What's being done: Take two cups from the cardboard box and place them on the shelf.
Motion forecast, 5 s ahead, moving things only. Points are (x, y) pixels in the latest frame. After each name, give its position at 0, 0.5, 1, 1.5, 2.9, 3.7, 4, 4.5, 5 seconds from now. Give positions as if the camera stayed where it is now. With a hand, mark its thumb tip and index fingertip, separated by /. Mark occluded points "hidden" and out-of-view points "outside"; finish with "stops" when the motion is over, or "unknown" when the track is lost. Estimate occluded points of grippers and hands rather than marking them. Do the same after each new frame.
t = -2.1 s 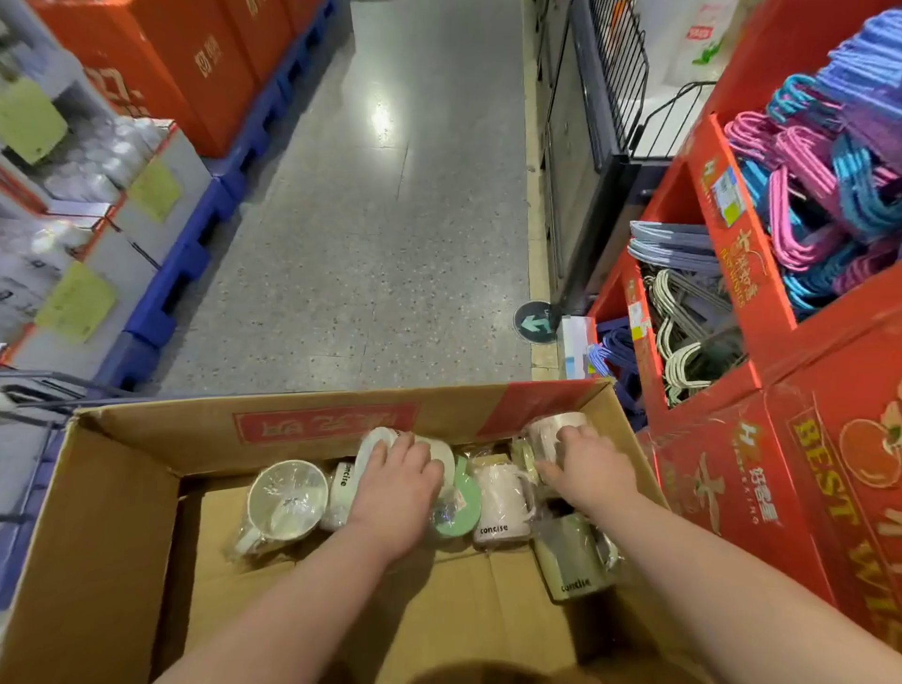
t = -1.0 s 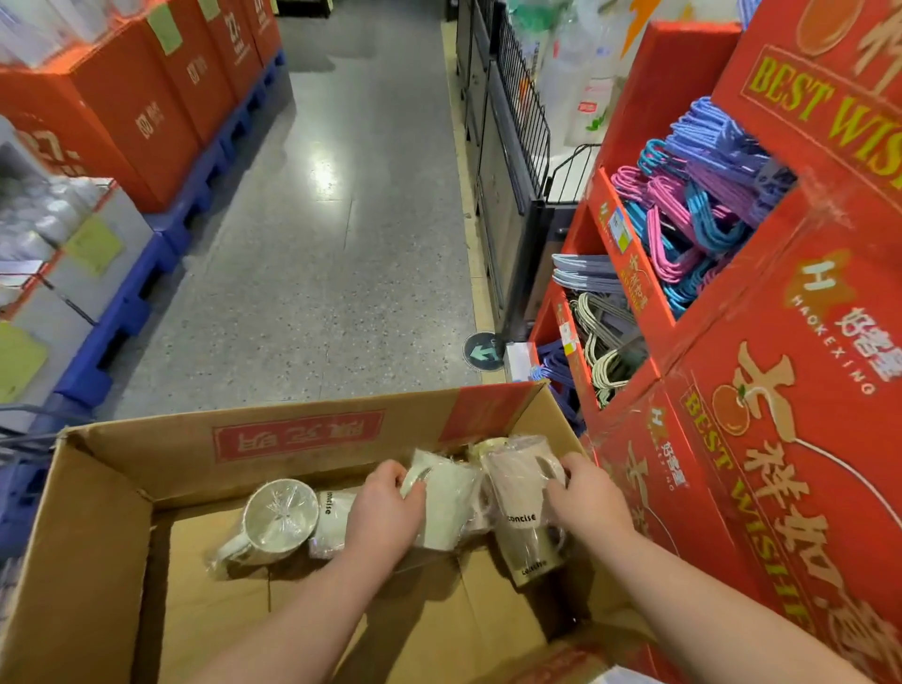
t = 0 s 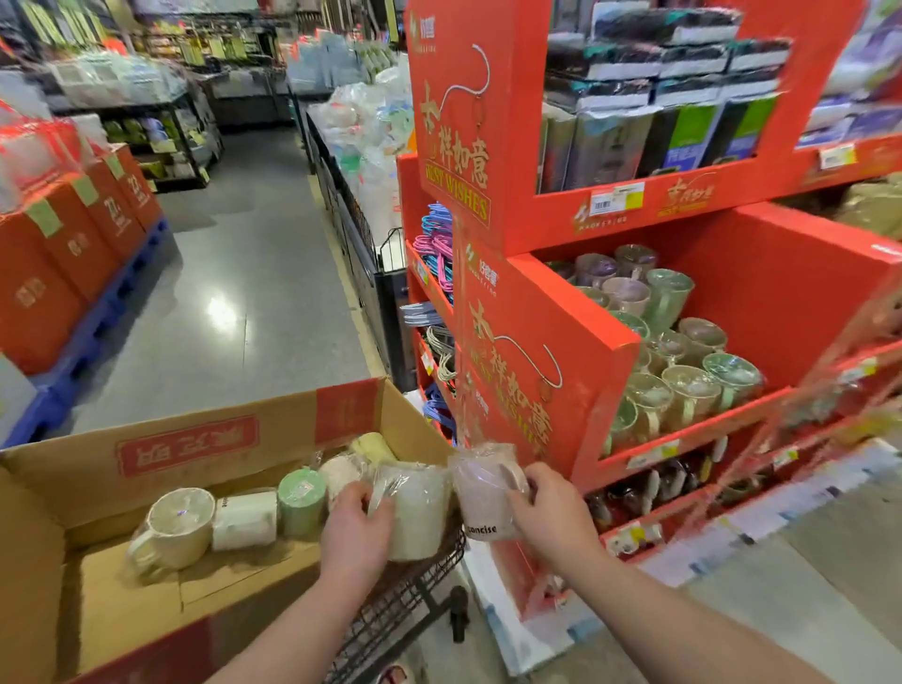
white plastic-wrapped mug: (413, 509) (574, 537) (675, 468) (664, 418) (641, 397) (649, 379) (680, 356) (712, 332) (680, 334)
pink plastic-wrapped mug: (486, 492) (671, 536) (767, 453) (736, 381) (665, 341) (657, 332) stops
left hand: (390, 485)/(377, 490) (572, 524)/(561, 529) (681, 454)/(675, 461) (667, 405)/(655, 406) (666, 392)/(665, 398) (671, 375)/(675, 380) (697, 354)/(700, 357) (726, 326)/(708, 321) (678, 343)/(655, 304)
right hand: (510, 476)/(520, 492) (710, 546)/(725, 565) (806, 451)/(816, 480) (767, 372)/(769, 385) (675, 351)/(663, 309) (664, 347)/(659, 299) (702, 292)/(685, 291) (739, 323)/(714, 276) (714, 333)/(689, 282)

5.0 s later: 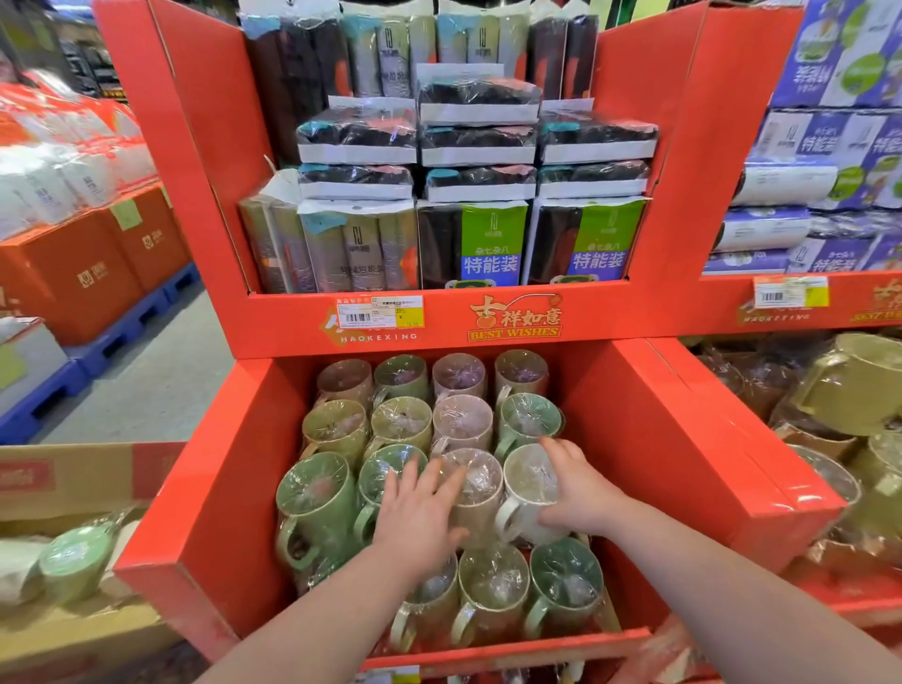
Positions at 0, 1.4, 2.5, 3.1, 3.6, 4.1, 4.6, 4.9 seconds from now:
left hand: (469, 519)/(463, 452) (423, 564)/(426, 499) outside outside outside outside outside outside
right hand: (534, 515)/(540, 428) (466, 523)/(454, 483) outside outside (44, 603)/(56, 590) (109, 546)/(121, 540) (138, 543)/(152, 529) (145, 543)/(162, 535)

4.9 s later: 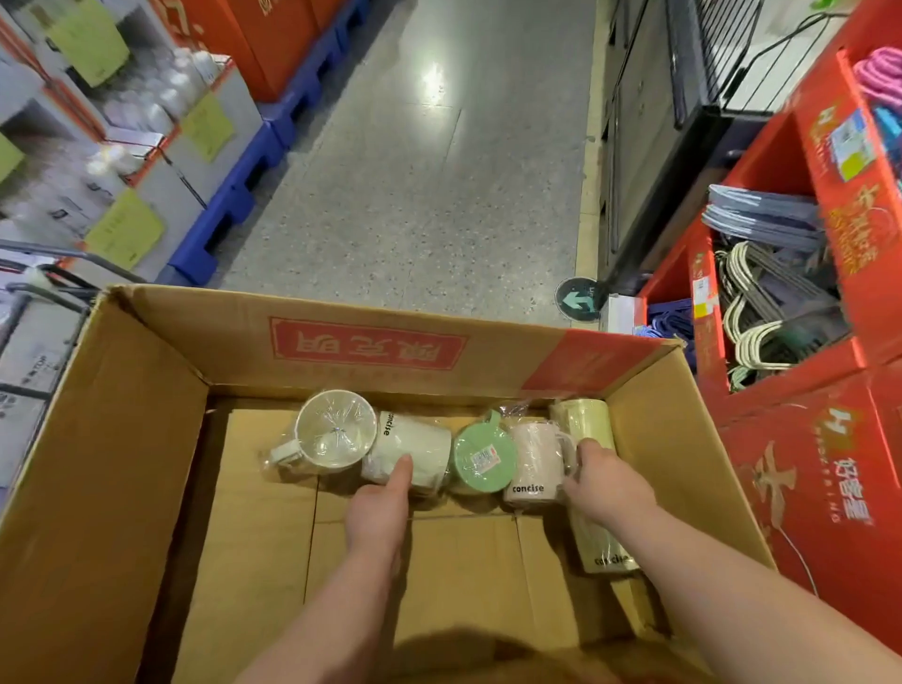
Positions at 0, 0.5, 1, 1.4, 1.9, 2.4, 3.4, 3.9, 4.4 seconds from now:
white mug with black lettering: (409, 451) (409, 451) (420, 485) (497, 537) outside outside hidden hidden hidden
pink mug with black lettering: (534, 460) (535, 471) (571, 506) (654, 559) outside outside hidden hidden hidden
left hand: (409, 453)/(409, 493) (406, 457)/(406, 479) (407, 519)/(411, 518) (476, 575)/(476, 572) outside outside unknown
right hand: (570, 472)/(578, 460) (563, 468)/(580, 458) (603, 504)/(608, 491) (716, 565)/(722, 563) outside outside unknown

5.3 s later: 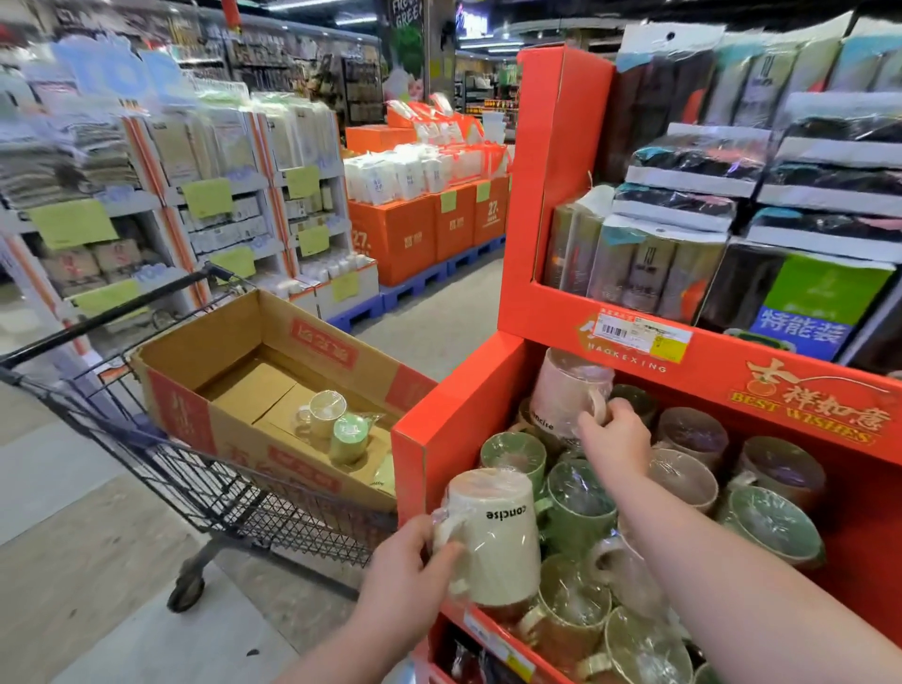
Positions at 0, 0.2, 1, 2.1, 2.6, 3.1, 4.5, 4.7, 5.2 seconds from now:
white mug with black lettering: (493, 536) (489, 524) (487, 511) (532, 456) (595, 436) (607, 435) (627, 395) stops
pink mug with black lettering: (569, 395) (579, 390) (576, 374) stops
left hand: (451, 531)/(441, 540) (449, 520)/(438, 526) (456, 523)/(451, 517) (488, 461)/(496, 466) (551, 428)/(566, 447) (577, 450)/(566, 438) (568, 491)/(553, 436) stops
right hand: (589, 416)/(596, 425) (595, 409)/(599, 416) (584, 377)/(592, 380) (572, 403)/(555, 421) (602, 456)/(631, 422) (613, 427)/(629, 430) (621, 388)/(649, 389) (619, 385)/(653, 381) (636, 405)/(661, 413)

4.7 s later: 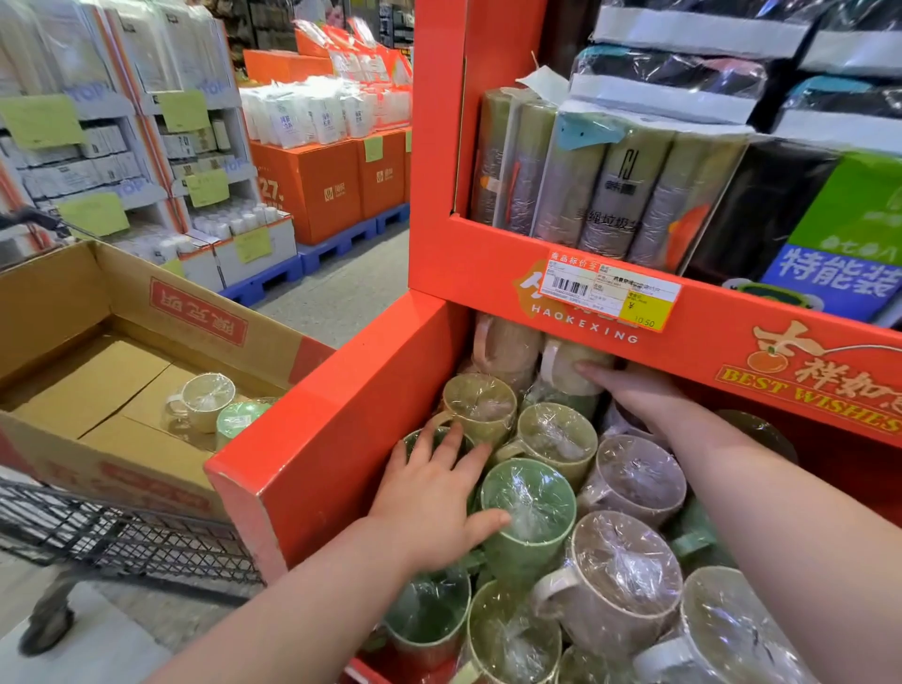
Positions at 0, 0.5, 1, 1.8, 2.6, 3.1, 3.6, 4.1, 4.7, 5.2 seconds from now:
olive green mug with black lettering: (288, 470) (288, 470) (288, 470) (288, 470) (288, 470) (288, 470) (288, 470) (288, 470) (281, 474) (267, 474)
left hand: (507, 507)/(488, 431) (505, 504)/(487, 428) (494, 545)/(483, 481) outside/(203, 641) outside (35, 454)/(58, 427) (137, 418)/(156, 400) (168, 396)/(186, 376) (182, 412)/(194, 393) (178, 401)/(180, 401)
right hand: (568, 358)/(605, 350) (590, 384)/(617, 391) (560, 503)/(569, 467) outside/(266, 633) outside/(19, 570) (143, 438)/(169, 427) (245, 438)/(266, 432) (269, 447)/(289, 449) (296, 464)/(315, 462) (279, 464)/(292, 468)

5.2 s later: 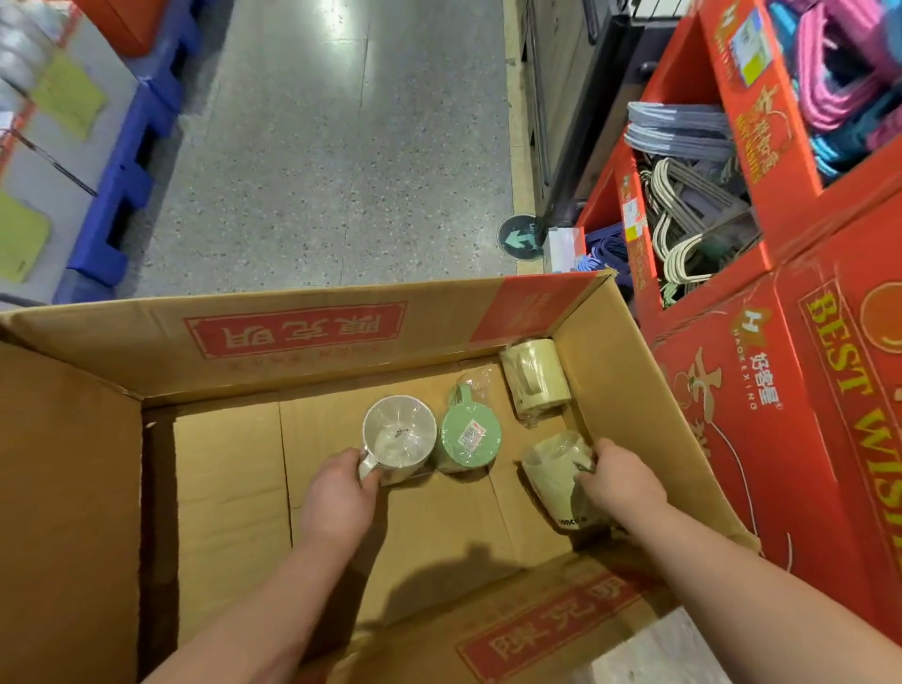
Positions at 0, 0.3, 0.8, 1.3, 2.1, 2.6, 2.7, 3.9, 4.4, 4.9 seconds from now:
cream plastic-wrapped mug: (399, 437) (395, 434) (452, 505) outside outside outside outside outside outside outside
olive green mug with black lettering: (562, 479) (556, 465) (612, 509) outside outside hidden hidden outside outside outside
left hand: (374, 462)/(363, 454) (371, 458)/(361, 449) (439, 544)/(428, 538) outside outside outside outside outside outside outside
right hand: (580, 466)/(591, 459) (578, 469)/(587, 468) (645, 507)/(664, 512) (797, 680)/outside outside unknown

